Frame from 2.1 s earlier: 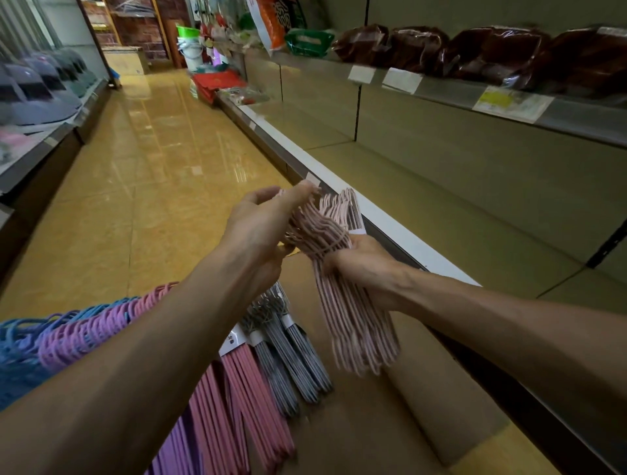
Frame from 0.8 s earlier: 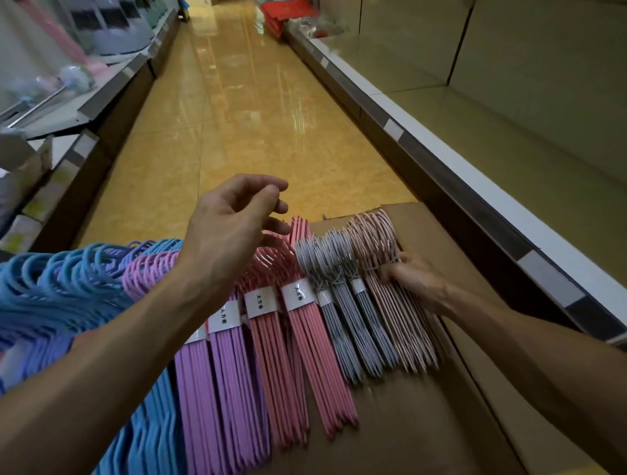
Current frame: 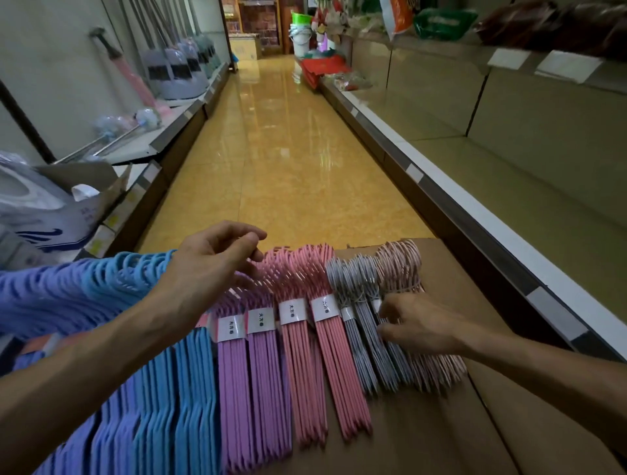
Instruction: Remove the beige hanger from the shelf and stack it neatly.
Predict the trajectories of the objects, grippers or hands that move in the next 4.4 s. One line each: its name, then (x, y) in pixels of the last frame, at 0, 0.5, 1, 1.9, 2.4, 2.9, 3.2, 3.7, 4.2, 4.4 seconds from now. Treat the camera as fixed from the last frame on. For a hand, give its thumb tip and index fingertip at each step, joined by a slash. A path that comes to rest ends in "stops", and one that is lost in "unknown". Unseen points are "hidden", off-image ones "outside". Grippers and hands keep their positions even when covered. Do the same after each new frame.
bundle of beige hangers: (415, 309) (415, 309) (415, 309) (415, 309) (433, 306) (439, 300) (445, 276) (423, 236) (381, 246) (369, 233)
left hand: (252, 236)/(265, 236) (192, 237)/(210, 239) (245, 226)/(260, 228) (433, 227)/(413, 234) (448, 217)/(437, 233) (431, 222)/(429, 237) (405, 216)/(408, 229) (378, 208)/(347, 209) (337, 237)/(332, 232) (321, 225)/(313, 219)
right hand: (377, 324)/(378, 317) (328, 357)/(327, 355) (370, 341)/(366, 341) (428, 327)/(445, 297) (404, 312)/(444, 294) (439, 308)/(456, 298) (453, 286)/(464, 270) (440, 252)/(439, 245) (406, 265)/(399, 257) (396, 252)/(389, 246)

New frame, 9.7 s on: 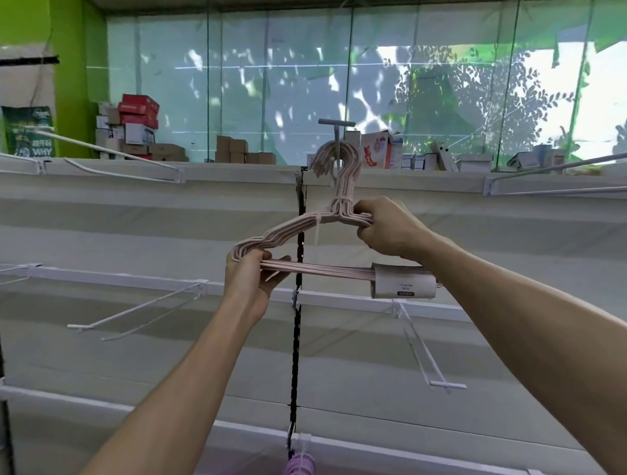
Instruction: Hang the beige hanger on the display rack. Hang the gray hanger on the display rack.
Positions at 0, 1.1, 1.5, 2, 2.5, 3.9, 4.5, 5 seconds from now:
bundle of beige hangers: (335, 230) (337, 224) (339, 225) (342, 229) (351, 231) hidden hidden hidden
left hand: (268, 258)/(264, 244) (313, 216)/(327, 195) (318, 219)/(330, 202) (319, 228)/(324, 222) (341, 242)/(358, 223) unknown
right hand: (364, 227)/(350, 226) (365, 233)/(354, 217) (370, 232)/(352, 212) (371, 240)/(357, 219) (426, 265)/(419, 251) unknown

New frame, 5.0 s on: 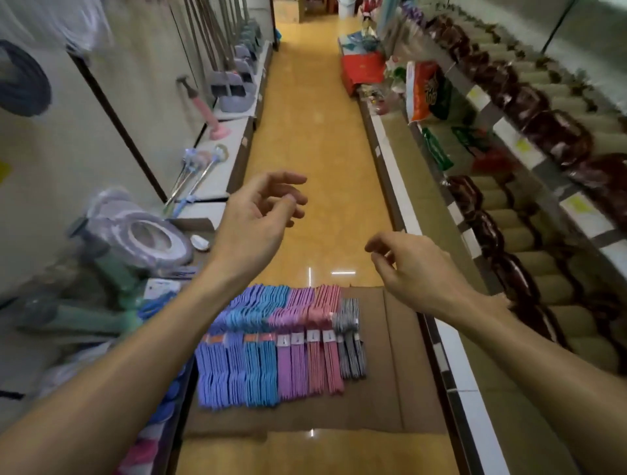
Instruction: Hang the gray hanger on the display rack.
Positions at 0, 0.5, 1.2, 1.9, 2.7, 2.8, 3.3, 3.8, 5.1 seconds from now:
bundle of gray hangers: (350, 338) (350, 338) (350, 338) (352, 347) (353, 344) (353, 343) (366, 335) (374, 325) (340, 324)
left hand: (289, 199)/(304, 181) (329, 294)/(337, 287) (338, 329)/(342, 320) (345, 329)/(346, 315) (348, 325)/(353, 321) (347, 325)/(351, 321) (355, 327)/(357, 324) (355, 327)/(358, 324) (315, 311)/(319, 307)
right hand: (372, 250)/(364, 243) (366, 307)/(364, 300) (366, 328)/(364, 324) (346, 349)/(361, 336) (335, 346)/(364, 337) (335, 346)/(364, 336) (360, 349)/(377, 337) (369, 330)/(386, 327) (349, 331)/(348, 318)

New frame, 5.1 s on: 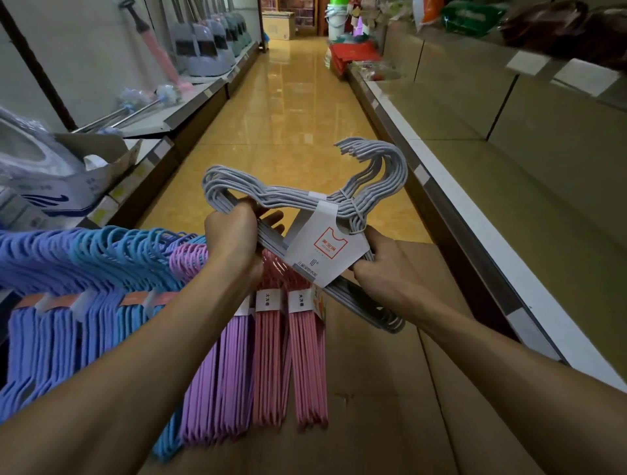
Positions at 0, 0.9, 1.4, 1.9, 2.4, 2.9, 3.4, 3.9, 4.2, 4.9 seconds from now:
bundle of gray hangers: (318, 235) outside hidden hidden hidden hidden hidden hidden hidden hidden
left hand: (260, 205)/(269, 195) outside unknown
right hand: (340, 258)/(336, 231) outside unknown

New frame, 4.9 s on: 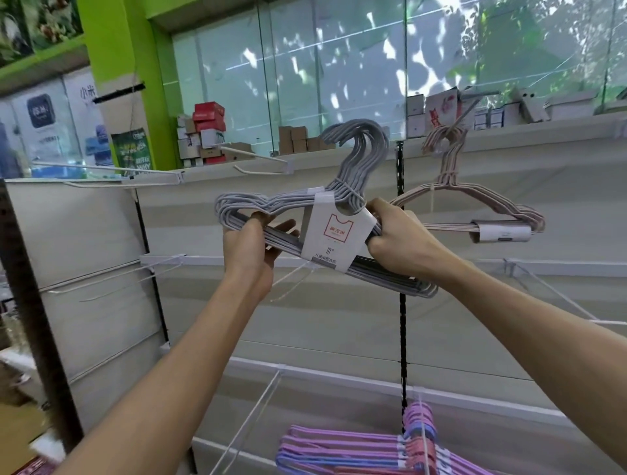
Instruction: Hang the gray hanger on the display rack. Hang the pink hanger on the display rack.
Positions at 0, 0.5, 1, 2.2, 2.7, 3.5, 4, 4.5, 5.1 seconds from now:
bundle of gray hangers: (333, 220) (309, 215) (283, 198) (278, 208) (271, 210) (268, 208) (268, 208) hidden hidden
left hand: (270, 217)/(267, 209) (252, 222)/(231, 203) (239, 213)/(237, 205) (254, 229)/(250, 224) (238, 225)/(230, 219) (267, 199)/(270, 196) (592, 267)/(605, 268) unknown
right hand: (368, 232)/(357, 217) (343, 225)/(330, 214) (309, 201)/(298, 198) (297, 212)/(297, 208) (289, 215)/(295, 201) (365, 232)/(362, 220) outside unknown

